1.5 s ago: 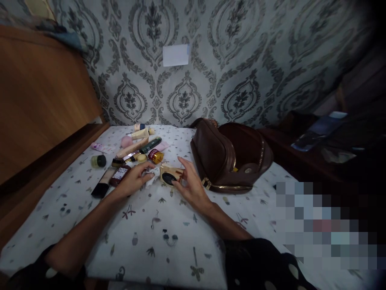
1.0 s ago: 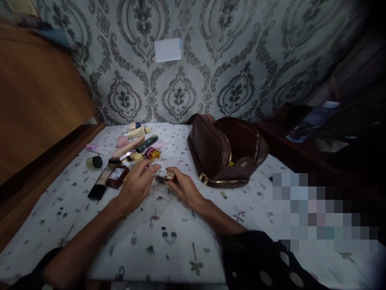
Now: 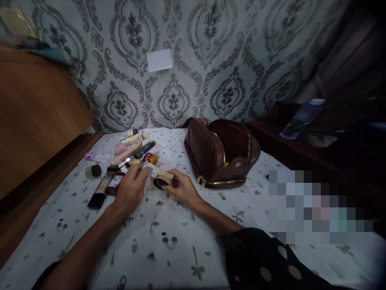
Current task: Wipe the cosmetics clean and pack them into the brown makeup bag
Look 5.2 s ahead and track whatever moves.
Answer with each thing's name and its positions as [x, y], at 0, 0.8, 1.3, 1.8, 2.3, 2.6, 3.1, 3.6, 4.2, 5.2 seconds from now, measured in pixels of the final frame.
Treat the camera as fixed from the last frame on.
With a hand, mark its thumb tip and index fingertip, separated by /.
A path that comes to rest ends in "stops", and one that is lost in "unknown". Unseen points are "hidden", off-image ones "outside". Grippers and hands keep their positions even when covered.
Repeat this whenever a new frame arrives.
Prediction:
gold square compact with black oval: [163, 180] [162, 181] [163, 182] [162, 184] [166, 188] [167, 185] [160, 182] [163, 182] stops
white wipe: [150, 171] [151, 172] [154, 178] [152, 179] [166, 185] [164, 184] [149, 180] [158, 191] [154, 185] [150, 189]
left hand: [145, 176]/[153, 170] [147, 174]/[154, 167] [151, 180]/[156, 176] [152, 177]/[156, 171] [160, 188]/[173, 189] [156, 185]/[169, 187] [147, 180]/[153, 175] [153, 196]/[161, 191] [149, 187]/[157, 183] [145, 191]/[153, 185]
right hand: [163, 187]/[163, 175] [162, 187]/[160, 178] [159, 196]/[164, 168] [161, 196]/[163, 161] [160, 198]/[168, 159] [160, 198]/[168, 159] [160, 197]/[169, 159] [161, 197]/[169, 160] [159, 197]/[163, 163] [158, 192]/[160, 176]

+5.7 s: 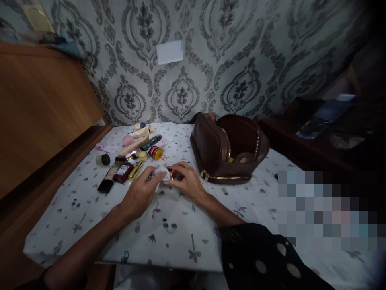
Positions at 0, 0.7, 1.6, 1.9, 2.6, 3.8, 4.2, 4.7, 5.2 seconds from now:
gold square compact with black oval: [171, 175] [163, 176] [166, 185] [162, 179] [160, 178] [165, 169] [165, 178] [167, 172] [171, 170]
white wipe: [162, 174] [145, 173] [163, 178] [155, 189] [142, 175] [143, 170] [159, 176] [150, 166] [153, 177]
left hand: [156, 180]/[167, 174] [146, 171]/[150, 164] [157, 183]/[166, 176] [146, 193]/[159, 189] [145, 175]/[146, 169] [146, 172]/[146, 166] [154, 179]/[162, 173] [149, 169]/[154, 162] [156, 172]/[153, 166]
right hand: [163, 181]/[166, 169] [167, 172]/[167, 175] [166, 168]/[170, 176] [168, 167]/[170, 174] [166, 170]/[169, 172] [168, 178]/[168, 165] [165, 185]/[159, 175] [169, 169]/[169, 168] [175, 166]/[176, 168]

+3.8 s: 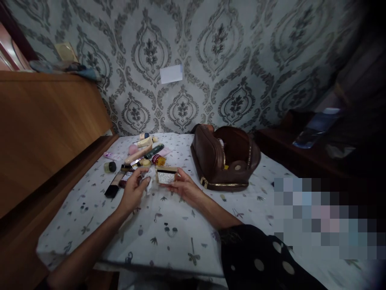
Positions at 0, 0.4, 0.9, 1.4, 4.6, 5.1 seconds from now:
gold square compact with black oval: [166, 176] [167, 184] [169, 178] [172, 177] hidden [221, 148]
white wipe: [147, 176] [162, 181] [153, 172] [155, 183] hidden [162, 192]
left hand: [150, 177]/[150, 172] [157, 184]/[164, 179] [153, 175]/[156, 169] [159, 178]/[156, 173] unknown
right hand: [169, 183]/[169, 172] [167, 190]/[161, 181] [170, 175]/[170, 175] [175, 172]/[177, 174] unknown

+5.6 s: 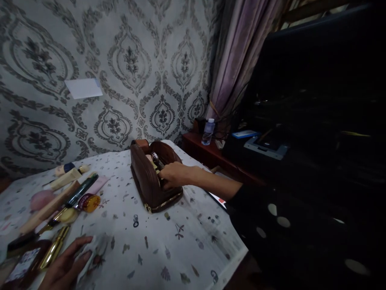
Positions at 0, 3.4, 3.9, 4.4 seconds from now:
right hand: [165, 189]/[163, 181] [181, 186]/[176, 191] [177, 184]/[171, 190] [147, 235]/[146, 245]

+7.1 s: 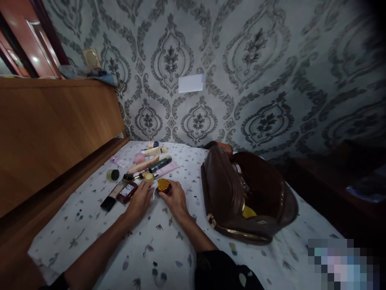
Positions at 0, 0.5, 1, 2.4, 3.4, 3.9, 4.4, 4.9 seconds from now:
white wipe: [153, 191] [158, 192] [160, 193] [165, 199] hidden hidden hidden [158, 196]
small amber jar with gold lid: [164, 187] [160, 181] stops
foundation bottle with black cap: [113, 196] [113, 196] [113, 196] [113, 196] [113, 196] [111, 198] [108, 190] [150, 182]
left hand: [152, 188]/[156, 186] [157, 196]/[160, 191] [158, 198]/[159, 192] [158, 202]/[161, 202] [160, 206]/[165, 203] [160, 207]/[166, 201] [159, 207]/[165, 202] [156, 203]/[161, 201]
right hand: [162, 192]/[164, 181] [166, 192]/[164, 181] [167, 192]/[164, 180] [168, 186]/[167, 181] [124, 190]/[130, 175] [112, 206]/[111, 192] [104, 198]/[101, 193] [155, 170]/[158, 173]

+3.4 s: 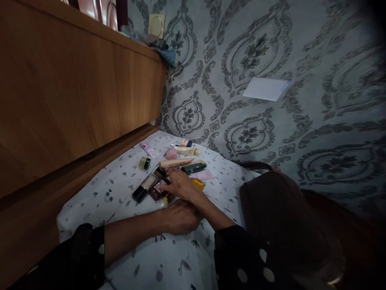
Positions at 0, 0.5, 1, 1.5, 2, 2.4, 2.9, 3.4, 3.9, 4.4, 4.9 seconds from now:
white wipe: hidden hidden hidden [197, 207] [208, 211] [223, 230] [214, 258] [217, 234] [229, 249] [225, 245] [229, 225]
foundation bottle with black cap: [145, 187] [143, 190] [142, 180] [207, 194] [222, 227] [223, 232] [226, 234] [226, 238] [231, 234] [233, 236] [235, 240]
left hand: [196, 218]/[200, 216] [193, 217]/[199, 213] [195, 219]/[202, 215] [194, 214]/[200, 214] [208, 209]/[213, 205] [216, 234]/[228, 235] [206, 254]/[218, 265] [222, 233]/[224, 231] [230, 251]/[233, 251] [229, 247]/[231, 245] [233, 230]/[235, 226]
right hand: [158, 186]/[164, 170] [145, 200]/[144, 183] [138, 188]/[136, 181] [227, 186]/[218, 187] [240, 218]/[225, 209] [242, 220]/[224, 208] [235, 222]/[224, 213] [236, 225]/[226, 216] [246, 222]/[231, 219] [243, 222]/[232, 218] [248, 225]/[230, 220]

